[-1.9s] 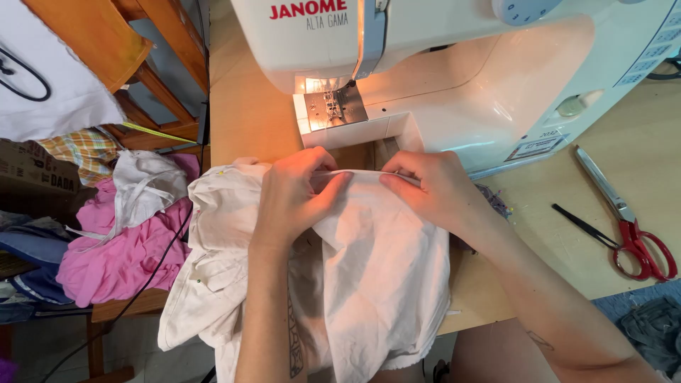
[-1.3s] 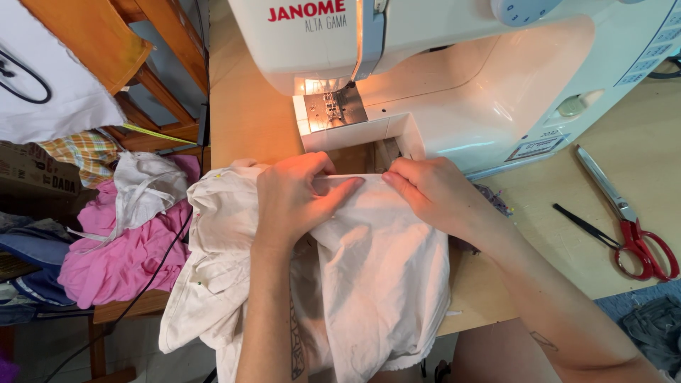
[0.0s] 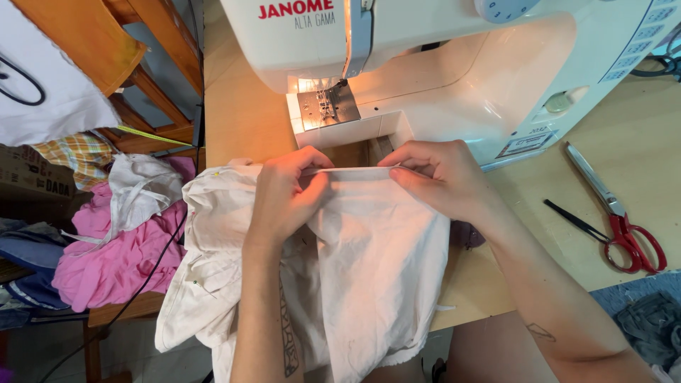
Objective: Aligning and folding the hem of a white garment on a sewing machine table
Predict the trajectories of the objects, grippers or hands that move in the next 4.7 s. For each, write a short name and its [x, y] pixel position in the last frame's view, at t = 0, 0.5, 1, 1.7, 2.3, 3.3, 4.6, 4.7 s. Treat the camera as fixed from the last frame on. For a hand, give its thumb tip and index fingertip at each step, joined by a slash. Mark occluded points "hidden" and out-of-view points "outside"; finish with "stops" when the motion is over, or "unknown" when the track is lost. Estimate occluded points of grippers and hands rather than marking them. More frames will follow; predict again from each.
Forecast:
left hand: [326, 176]/[332, 177] [310, 171]/[329, 181] [331, 176]/[328, 188] [330, 163]/[321, 183] [348, 164]/[339, 179] [300, 154]/[285, 178] [375, 186]/[360, 176] [363, 182]/[343, 177]
right hand: [395, 171]/[384, 168] [397, 174]/[385, 170] [402, 176]/[392, 177] [398, 177]/[394, 172] [384, 192]/[382, 176] [411, 148]/[411, 139] [379, 185]/[373, 173] [388, 176]/[383, 174]

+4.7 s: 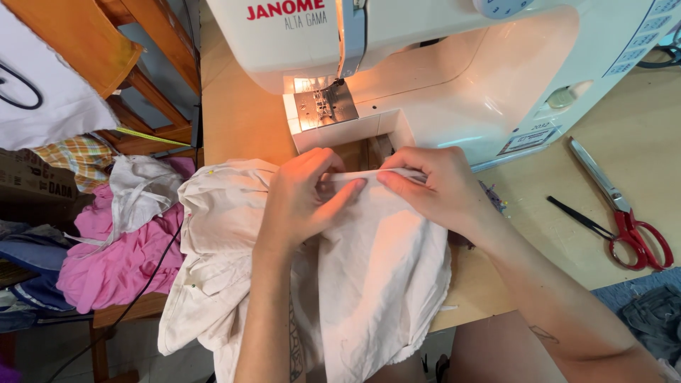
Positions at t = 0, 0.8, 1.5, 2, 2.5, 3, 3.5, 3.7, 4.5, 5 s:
left hand: [361, 181]/[341, 177] [352, 179]/[350, 179] [358, 179]/[360, 172] [349, 175]/[357, 168] [354, 181]/[355, 175] [351, 177]/[357, 174] [339, 183]/[347, 186] [340, 190]/[345, 190] [329, 188]/[335, 172] [314, 178]/[332, 166]
right hand: [386, 175]/[382, 173] [392, 174]/[379, 164] [379, 176]/[374, 167] [387, 173]/[382, 173] [395, 173]/[392, 181] [397, 180]/[393, 181] [402, 178]/[396, 187] [388, 184]/[393, 191] [413, 162]/[411, 163] [415, 163]/[412, 163]

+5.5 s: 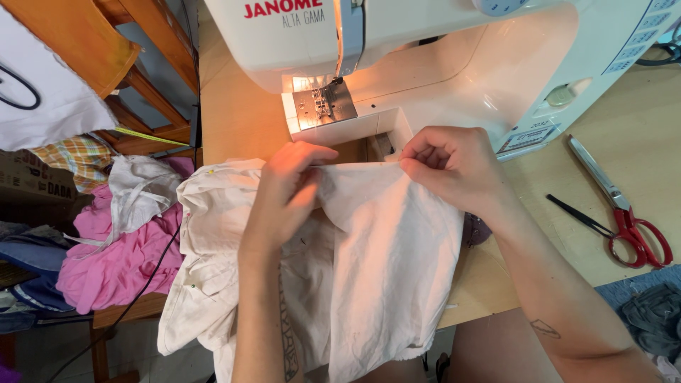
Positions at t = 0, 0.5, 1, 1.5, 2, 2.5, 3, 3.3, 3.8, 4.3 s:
left hand: [313, 174]/[338, 161] [352, 177]/[368, 174] [361, 165]/[356, 180] [367, 178]/[366, 170] [362, 179]/[364, 178] [358, 171]/[349, 182] [336, 171]/[328, 185] [346, 170]/[337, 181] [357, 171]/[353, 184] [355, 169]/[354, 182]
right hand: [413, 162]/[407, 162] [401, 169]/[397, 169] [394, 169]/[391, 171] [398, 171]/[396, 171] [400, 169]/[396, 171] [407, 173]/[399, 169] [464, 195]/[474, 188] [466, 195]/[486, 198] [414, 153]/[389, 155] [386, 175]/[393, 197]

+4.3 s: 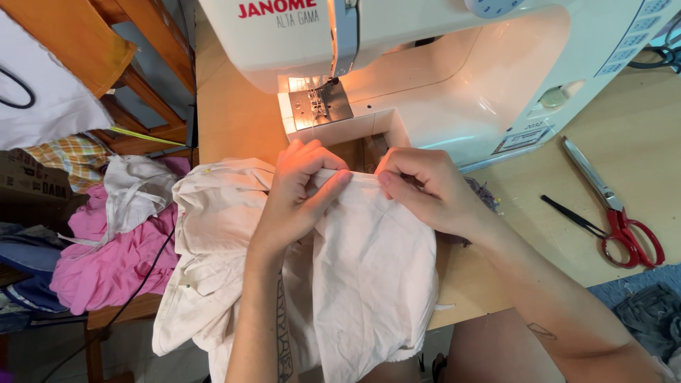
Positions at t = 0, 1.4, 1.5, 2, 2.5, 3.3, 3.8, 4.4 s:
left hand: [349, 170]/[348, 182] [352, 184]/[360, 190] [354, 185]/[361, 193] [368, 188]/[366, 190] [319, 175]/[324, 177] [373, 197]/[369, 172] [343, 169]/[306, 184] [345, 175]/[279, 184]
right hand: [380, 175]/[387, 198] [372, 176]/[377, 202] [371, 178]/[375, 204] [374, 173]/[380, 207] [378, 168]/[387, 189] [383, 178]/[376, 173] [389, 173]/[386, 165] [395, 154]/[391, 154]

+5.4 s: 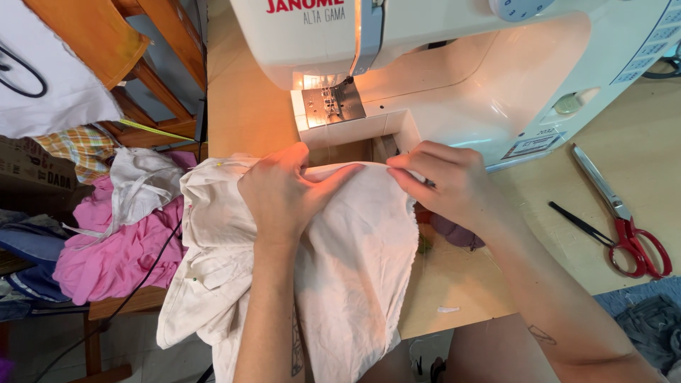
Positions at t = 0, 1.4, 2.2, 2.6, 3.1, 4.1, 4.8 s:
left hand: [355, 168]/[293, 188] [294, 176]/[305, 182] [308, 166]/[302, 179] [323, 162]/[313, 177] [329, 167]/[329, 177] [341, 174]/[333, 173] [351, 174]/[332, 173]
right hand: [396, 162]/[392, 168] [425, 162]/[406, 178] [408, 176]/[395, 178] [418, 176]/[406, 166] [416, 178]/[403, 192] [433, 173]/[417, 183] [423, 180]/[404, 191]

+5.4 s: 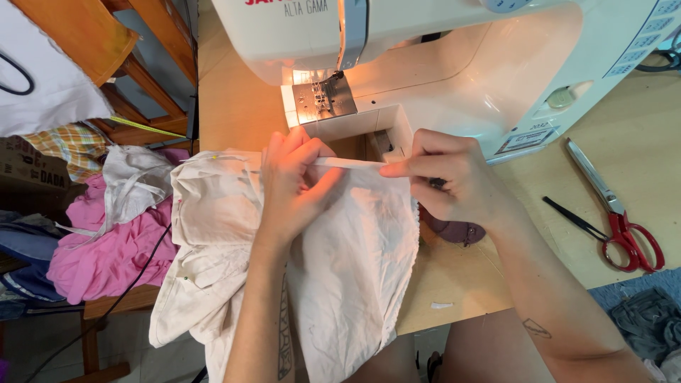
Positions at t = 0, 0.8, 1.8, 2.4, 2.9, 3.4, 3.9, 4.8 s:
left hand: [344, 166]/[329, 172] [355, 167]/[344, 170] [356, 167]/[347, 174] [347, 162]/[343, 183] [360, 171]/[354, 184] [339, 170]/[345, 179] [343, 173]/[347, 182] [351, 165]/[347, 179]
right hand: [424, 172]/[386, 174] [420, 174]/[385, 176] [373, 181]/[372, 160] [375, 172]/[374, 170] [384, 166]/[376, 164] [389, 169]/[378, 172] [394, 167]/[379, 179] [401, 163]/[392, 164]

